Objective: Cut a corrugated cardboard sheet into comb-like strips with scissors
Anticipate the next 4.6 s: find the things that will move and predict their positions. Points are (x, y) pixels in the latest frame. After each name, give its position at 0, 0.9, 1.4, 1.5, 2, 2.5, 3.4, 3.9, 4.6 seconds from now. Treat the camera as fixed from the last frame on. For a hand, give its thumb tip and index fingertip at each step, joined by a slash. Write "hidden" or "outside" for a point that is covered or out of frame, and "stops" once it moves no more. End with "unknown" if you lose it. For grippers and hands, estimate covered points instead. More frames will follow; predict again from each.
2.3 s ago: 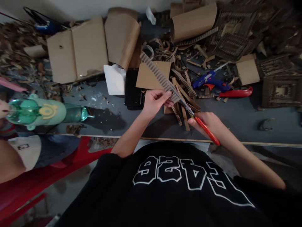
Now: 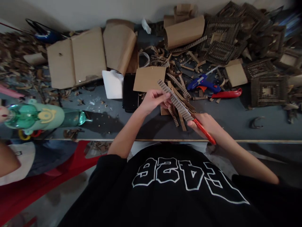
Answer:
red and yellow handled scissors: (194, 120) (191, 119) (193, 118) (192, 117) (192, 119) (191, 118) (192, 115) (193, 115) (193, 113)
corrugated cardboard strip: (175, 101) (174, 101) (168, 107) (171, 105) (178, 109) (177, 107) (180, 105) (182, 105) (182, 102)
left hand: (174, 95)/(169, 100) (170, 92)/(164, 96) (164, 91)/(157, 99) (164, 91)/(158, 99) (172, 96)/(167, 102) (173, 91)/(167, 100) (174, 89)/(168, 98) (175, 88)/(168, 98) (175, 85)/(167, 96)
right hand: (182, 119)/(194, 126) (183, 120)/(195, 126) (192, 128)/(188, 127) (184, 127)/(191, 126) (180, 131)/(189, 126) (186, 125)/(191, 124) (192, 127)/(190, 125) (184, 122)/(187, 126) (185, 117)/(188, 121)

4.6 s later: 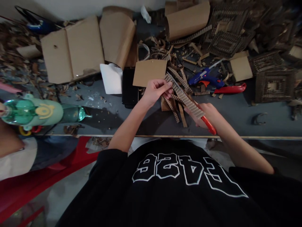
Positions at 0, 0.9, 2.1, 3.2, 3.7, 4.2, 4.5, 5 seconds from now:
red and yellow handled scissors: (194, 108) (206, 92) (196, 111) (192, 114) stops
corrugated cardboard strip: (184, 98) (176, 86) (157, 73) (156, 73) (157, 74) (163, 77) (163, 78) (164, 76)
left hand: (177, 79)/(168, 90) (165, 68)/(163, 80) (165, 80)/(162, 88) (175, 90)/(170, 99) (176, 91)/(171, 101) (172, 85)/(168, 95) (173, 87)/(169, 96) (175, 85)/(172, 96)
right hand: (186, 113)/(190, 117) (191, 97)/(199, 108) (194, 120)/(197, 123) (188, 122)/(192, 123) (183, 117)/(199, 124) (185, 121)/(195, 125) (185, 117)/(197, 127) (183, 116)/(193, 122)

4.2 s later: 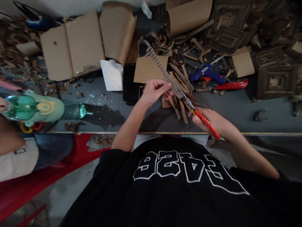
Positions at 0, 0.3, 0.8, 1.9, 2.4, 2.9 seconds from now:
left hand: (173, 80)/(169, 91) (174, 82)/(170, 92) (176, 80)/(173, 92) (176, 79)/(169, 91) (175, 75)/(169, 87) (173, 70)/(168, 83)
right hand: (186, 117)/(196, 122) (186, 112)/(198, 123) (184, 111)/(194, 118) (184, 108)/(195, 120) (180, 106)/(198, 117) (182, 106)/(195, 116)

